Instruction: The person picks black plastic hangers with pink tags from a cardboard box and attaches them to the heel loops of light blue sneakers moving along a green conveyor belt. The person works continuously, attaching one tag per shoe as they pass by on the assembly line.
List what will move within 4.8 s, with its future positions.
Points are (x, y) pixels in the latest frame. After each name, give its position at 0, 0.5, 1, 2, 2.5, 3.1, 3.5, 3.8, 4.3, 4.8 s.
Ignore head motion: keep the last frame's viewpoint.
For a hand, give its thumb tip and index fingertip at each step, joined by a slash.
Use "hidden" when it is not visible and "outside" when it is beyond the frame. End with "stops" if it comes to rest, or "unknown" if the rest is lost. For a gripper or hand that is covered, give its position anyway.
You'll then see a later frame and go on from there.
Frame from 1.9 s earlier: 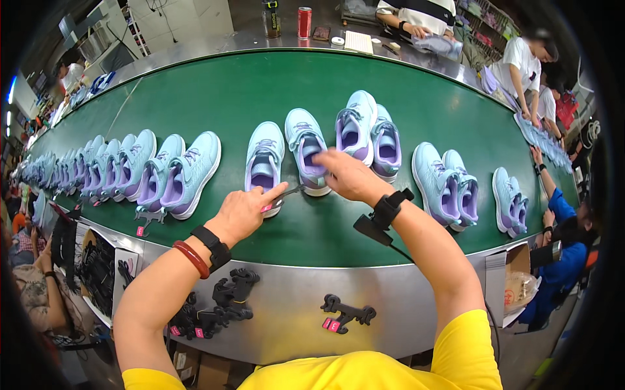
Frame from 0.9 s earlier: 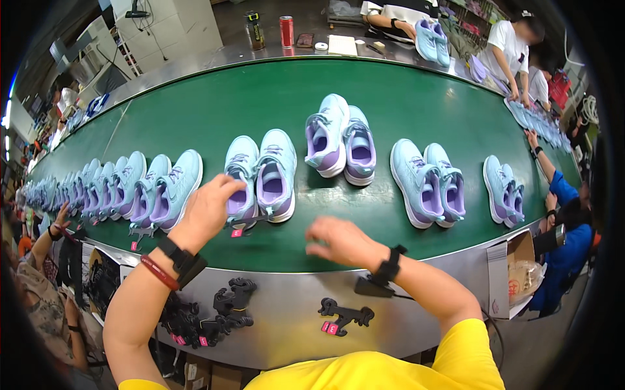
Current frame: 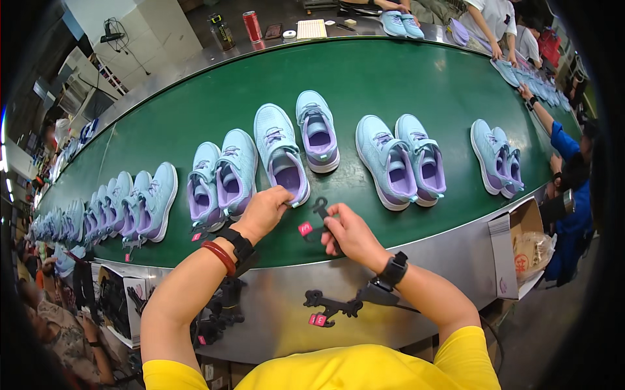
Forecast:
light blue sneaker: (280, 151) (281, 153) (286, 164) stops
light blue sneaker: (316, 130) (316, 130) (319, 129) (325, 145) (317, 159) stops
light blue sneaker: (385, 161) (385, 161) (385, 161) (385, 161) (385, 161) (379, 164) (377, 162) (376, 162) (375, 162) (373, 168)
black hanger with pink tag: (321, 220) (300, 232) (305, 199) (303, 204) (309, 216) stops
black hanger with pink tag: hidden hidden hidden hidden hidden (372, 298) (420, 229) (402, 245) (404, 240) (399, 212)
left hand: (286, 205)/(290, 198) (286, 208)/(295, 193) (287, 209)/(300, 193) (286, 212)/(293, 204) (270, 221)/(297, 200) (383, 208)/(386, 199) (382, 217)/(386, 211) (385, 215)/(387, 211) (382, 214)/(386, 206) (379, 218)/(394, 200)
right hand: (325, 223)/(326, 222) (304, 230)/(302, 235) (328, 165)/(326, 152) (324, 191)/(325, 189) (342, 207)/(338, 186) (380, 305)/(383, 292) (422, 236)/(419, 240) (405, 244)/(405, 252) (405, 239)/(406, 252) (436, 198)/(432, 189)

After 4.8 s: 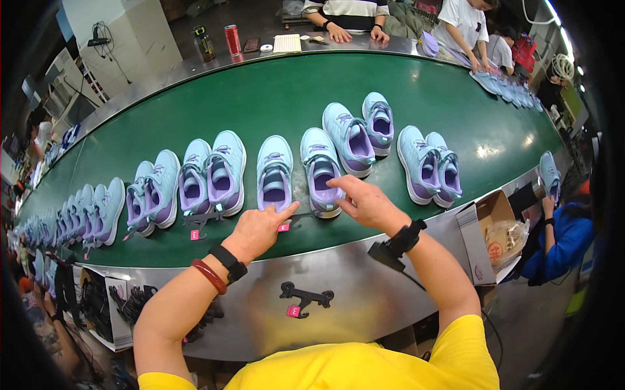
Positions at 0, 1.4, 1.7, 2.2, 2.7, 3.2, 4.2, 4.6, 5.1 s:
light blue sneaker: (321, 170) (298, 164) stops
light blue sneaker: (348, 137) (347, 137) (344, 138) (337, 144) (336, 153) (334, 158) (330, 164) (334, 166) (332, 170)
light blue sneaker: (378, 123) (378, 123) (378, 123) (378, 123) (377, 123) (377, 141) (381, 147) (376, 144) (387, 146)
black hanger with pink tag: (291, 218) hidden hidden (275, 221) stops
black hanger with pink tag: hidden (316, 294) (325, 287) (372, 214) (372, 198) (360, 185) (357, 195) (367, 203) (369, 202)
left hand: (279, 223)/(295, 206) (339, 178)/(348, 160) (345, 172)/(348, 163) (347, 196)/(348, 193) (347, 205)/(348, 198) (337, 198)/(344, 188) (330, 205)/(337, 199) (342, 206)/(348, 203) (336, 212)/(342, 209)
right hand: (336, 204)/(334, 194) (324, 305)/(327, 288) (333, 292)/(337, 281) (370, 218)/(363, 222) (376, 164)/(375, 159) (371, 175)/(378, 167) (375, 191)/(380, 181) (366, 189)/(371, 181) (381, 197)/(385, 187)

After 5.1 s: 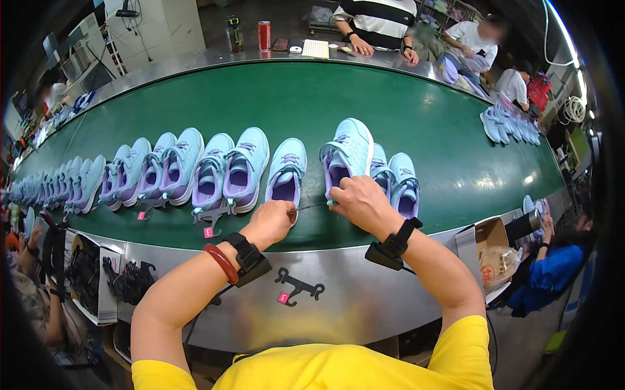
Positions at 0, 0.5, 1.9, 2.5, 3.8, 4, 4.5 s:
light blue sneaker: (285, 174) (284, 162) (272, 172) stops
light blue sneaker: (347, 154) (319, 164) (311, 176) stops
light blue sneaker: (380, 174) (380, 174) (348, 180) (338, 182) (298, 166) stops
light blue sneaker: (403, 186) (403, 186) (403, 186) (390, 197) (330, 163) stops
black hanger with pink tag: (308, 208) (237, 214) stops
black hanger with pink tag: (299, 286) (299, 286) (359, 255) (364, 228) (315, 205) stops
left hand: (284, 218)/(292, 217) (281, 213)/(297, 202) (344, 228)/(346, 226) (344, 229)/(363, 218) (343, 235)/(360, 206) (345, 267)/(353, 238) (351, 269)/(357, 251)
right hand: (334, 208)/(338, 198) (332, 199)/(326, 181) (361, 263)/(358, 247) (389, 237)/(388, 219) (379, 218)/(387, 194) (372, 225)/(379, 210) (382, 219)/(387, 210)

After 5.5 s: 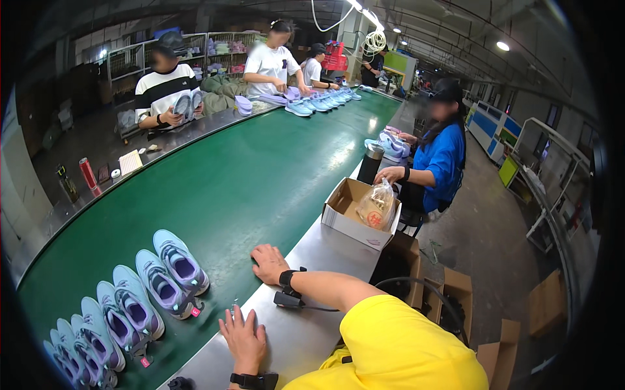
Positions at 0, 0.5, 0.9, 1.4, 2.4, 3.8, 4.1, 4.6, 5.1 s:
bundle of black hangers: (180, 384) (180, 384) (180, 384) (180, 384) (250, 354) (227, 367) (235, 363) (254, 355) (239, 332)
left hand: (261, 328)/(252, 314) (258, 328)/(250, 314) (269, 336)/(266, 325) outside (263, 353)/(268, 332) (242, 358)/(237, 348) (247, 357)/(256, 352) (281, 347)/(261, 336) (277, 319)/(263, 316)
right hand: (255, 265)/(254, 257) (253, 265)/(251, 259) (253, 259)/(253, 259) (259, 257)/(257, 254) (273, 343)/(241, 333) (255, 357)/(239, 351) (268, 352)/(256, 349) (282, 288)/(277, 284) (364, 277)/(364, 277)

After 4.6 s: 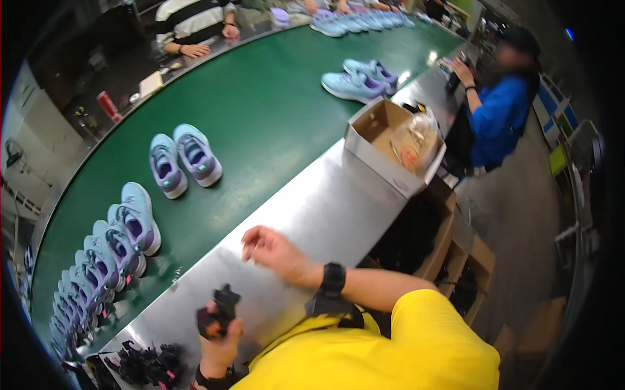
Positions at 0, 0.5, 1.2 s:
bundle of black hangers: (220, 311) (207, 283) (255, 259)
left hand: (236, 319)/(218, 301) (237, 287)/(227, 276) (272, 263)/(262, 249)
right hand: (248, 250)/(245, 243) (379, 240)/(379, 239) (332, 260)/(324, 265)

